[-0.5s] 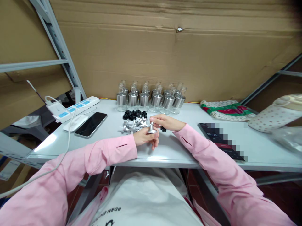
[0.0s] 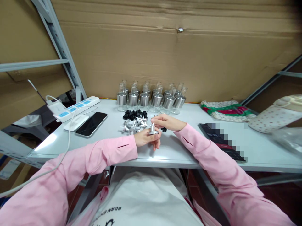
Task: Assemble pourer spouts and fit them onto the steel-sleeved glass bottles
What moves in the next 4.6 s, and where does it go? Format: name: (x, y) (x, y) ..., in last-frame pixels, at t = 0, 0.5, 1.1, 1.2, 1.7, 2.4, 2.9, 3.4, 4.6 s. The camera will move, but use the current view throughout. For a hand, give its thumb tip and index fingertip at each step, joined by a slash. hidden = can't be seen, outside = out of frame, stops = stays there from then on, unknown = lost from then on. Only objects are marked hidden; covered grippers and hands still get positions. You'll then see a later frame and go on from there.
left hand: (160, 136)/(157, 137) (163, 144)/(159, 140) (163, 143)/(159, 141) (163, 143)/(159, 141) (162, 143)/(159, 141) (162, 143)/(159, 141) (162, 142)/(160, 141) (162, 142)/(159, 141) (164, 142)/(157, 145)
right hand: (150, 121)/(159, 127) (151, 120)/(163, 125) (162, 117)/(162, 116) (163, 119)/(164, 117) (165, 125)/(163, 124) (167, 126)/(161, 127) (168, 131)/(164, 126) (164, 124)/(159, 125) (154, 130)/(152, 130)

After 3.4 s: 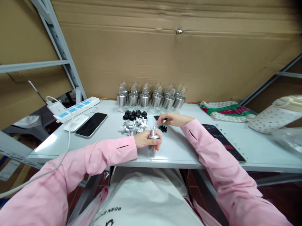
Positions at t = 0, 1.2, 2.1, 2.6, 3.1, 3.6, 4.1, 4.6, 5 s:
silver pourer spout: (153, 134) (153, 134) (157, 123) (149, 115) (151, 117) (149, 115) (149, 114) (150, 115) (152, 118)
black ribbed stopper: hidden hidden (156, 128) (154, 116) (157, 117) (154, 115) (155, 114) (156, 115) (157, 118)
left hand: (162, 142)/(159, 142) (163, 142)/(157, 146) (157, 123)/(159, 129) (152, 116)/(146, 115) (150, 122)/(146, 117) (147, 118)/(143, 112) (146, 114)/(142, 114) (147, 113)/(143, 120) (149, 121)/(145, 117)
right hand: (164, 124)/(159, 125) (154, 130)/(152, 130) (156, 119)/(154, 120) (152, 118)/(152, 116) (155, 116)/(158, 122) (154, 113)/(154, 122) (153, 116)/(152, 117) (155, 118)/(151, 114) (155, 113)/(158, 122)

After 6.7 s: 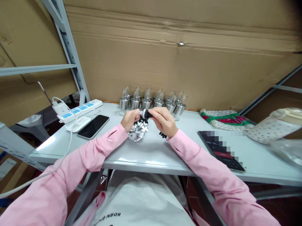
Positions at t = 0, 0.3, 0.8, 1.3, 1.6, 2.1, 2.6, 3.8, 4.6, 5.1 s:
silver pourer spout: (143, 114) (141, 112) (140, 107) (144, 116) hidden hidden hidden hidden hidden hidden
left hand: (142, 108)/(135, 117) (137, 109)/(135, 116) (134, 108)/(135, 110) (138, 112)/(136, 118) (133, 114)/(129, 122) (136, 118)/(131, 123) (129, 105)/(114, 96) (131, 108)/(124, 101) (129, 103)/(121, 99) (140, 116)/(138, 122)
right hand: (152, 119)/(147, 112) (150, 115)/(146, 109) (152, 113)/(148, 110) (150, 119)/(145, 115) (152, 115)/(149, 110) (162, 104)/(163, 98) (171, 106)/(192, 96) (153, 106)/(148, 104) unknown

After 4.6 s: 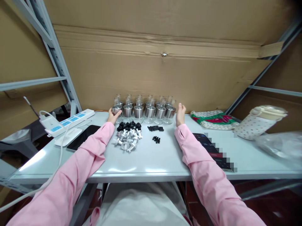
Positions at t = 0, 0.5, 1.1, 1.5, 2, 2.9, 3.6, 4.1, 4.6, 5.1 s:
silver pourer spout: hidden hidden (136, 134) (138, 131) (145, 127) (146, 129) stops
left hand: (120, 111)/(113, 107) (131, 124)/(129, 130) (124, 127)/(124, 130) (127, 125)/(129, 129) (139, 129)/(146, 126) (145, 140)/(148, 134) stops

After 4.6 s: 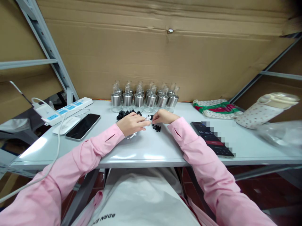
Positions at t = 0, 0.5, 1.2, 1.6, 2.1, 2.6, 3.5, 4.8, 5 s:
silver pourer spout: (148, 119) (148, 119) (148, 118) (147, 118) (147, 118) (147, 118) (148, 118) (148, 105) (149, 104)
small black spout cap: hidden (152, 117) (150, 115) (150, 115) (151, 116) (151, 116) (152, 116) (155, 103) (156, 103)
left hand: (145, 128)/(149, 124) (145, 128)/(149, 124) (145, 127)/(148, 124) (146, 128)/(149, 124) (145, 127)/(148, 123) (144, 127)/(148, 124) (146, 129)/(150, 124) (134, 115)/(139, 113) (133, 113)/(138, 112)
right hand: (153, 123)/(153, 124) (152, 122)/(152, 123) (150, 116)/(149, 114) (152, 116)/(149, 112) (153, 119)/(154, 114) (153, 118)/(153, 115) (152, 117)/(146, 116) (156, 105)/(151, 101) (156, 105)/(152, 101)

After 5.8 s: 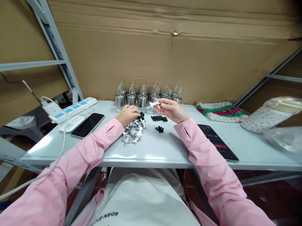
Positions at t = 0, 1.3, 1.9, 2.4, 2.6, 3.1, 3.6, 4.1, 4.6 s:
silver pourer spout: (152, 105) (152, 109) (152, 110) (150, 113) (150, 113) (150, 113) (151, 114) (151, 115) (146, 111)
black ribbed stopper: (139, 116) (146, 111) (147, 112) (146, 114) (146, 114) (146, 113) (146, 115) (147, 116) (144, 114)
left hand: (138, 115)/(141, 117) (144, 115)/(143, 108) (144, 114)/(149, 107) (145, 114)/(148, 111) (145, 114)/(147, 111) (145, 115)/(147, 111) (147, 117)/(148, 112) (148, 118)/(149, 115) (147, 116)/(143, 113)
right hand: (160, 105)/(156, 101) (160, 110)/(155, 106) (157, 112)/(151, 107) (152, 116)/(148, 112) (152, 116)/(148, 112) (151, 117)/(147, 113) (152, 115)/(149, 113) (152, 117)/(151, 115) (149, 113)/(146, 110)

